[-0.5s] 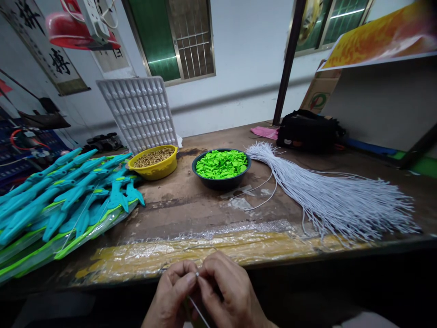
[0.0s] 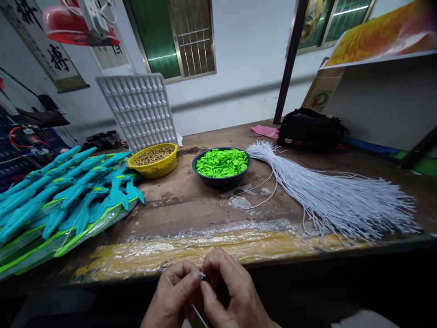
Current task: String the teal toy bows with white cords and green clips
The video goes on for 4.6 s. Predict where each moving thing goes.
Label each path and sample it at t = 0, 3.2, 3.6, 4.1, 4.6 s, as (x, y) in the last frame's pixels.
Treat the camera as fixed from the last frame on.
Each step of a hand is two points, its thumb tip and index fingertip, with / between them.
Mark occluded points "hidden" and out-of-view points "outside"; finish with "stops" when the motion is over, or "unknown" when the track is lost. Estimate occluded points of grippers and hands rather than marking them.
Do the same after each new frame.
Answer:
teal and green toy bow: hidden (178, 304) (193, 261) (211, 262) (209, 267)
white cord: (199, 314) (124, 305) (154, 253) (167, 246) (162, 249)
green plastic clip: hidden hidden (206, 258) (220, 264) (220, 267)
left hand: (198, 270)/(194, 290) outside/(178, 324) (205, 281)/(196, 261) (221, 271)/(215, 259) (218, 275)/(213, 264)

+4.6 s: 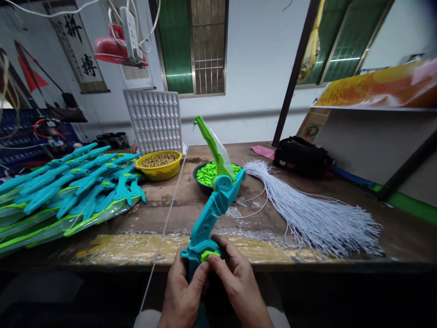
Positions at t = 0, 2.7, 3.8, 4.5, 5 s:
teal and green toy bow: (199, 255) (150, 243) (171, 245) (168, 243) (171, 241)
white cord: (163, 235) (184, 234) (218, 223) (216, 214) (217, 217)
green plastic clip: hidden (211, 180) (175, 243) (172, 242) (175, 246)
left hand: (205, 260)/(202, 256) (143, 243)/(169, 245) (170, 254)/(185, 244) (168, 246)/(179, 245) (173, 252)/(183, 243)
right hand: (210, 253)/(210, 237) (207, 177)/(209, 181) (182, 253)/(172, 247) (176, 256)/(167, 252) (178, 252)/(190, 218)

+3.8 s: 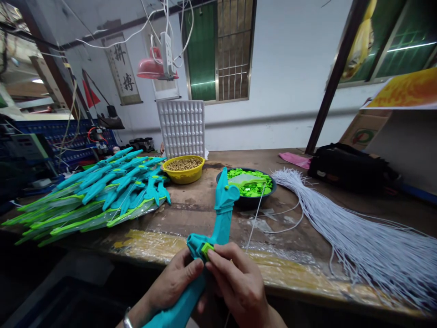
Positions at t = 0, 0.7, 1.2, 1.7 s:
teal and green toy bow: (201, 251) (199, 248) (202, 247) (205, 264)
white cord: (251, 235) (249, 225) (251, 229) (302, 230)
green plastic clip: (208, 250) (203, 248) (206, 253) (206, 275)
left hand: (202, 260)/(213, 252) (200, 251)/(208, 252) (208, 259)/(214, 251) (204, 279)/(215, 248)
right hand: (215, 262)/(205, 253) (208, 263)/(199, 257) (210, 260)/(219, 225) (213, 289)/(203, 247)

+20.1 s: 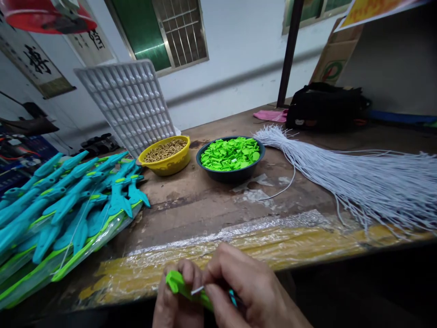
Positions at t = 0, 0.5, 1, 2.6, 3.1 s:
white cord: (198, 291) (180, 292) (182, 285) (228, 300) (225, 306)
right hand: (215, 282)/(207, 296) (195, 282)/(193, 301) (200, 275)/(194, 291) (211, 284)/(216, 267) (214, 293)/(225, 287)

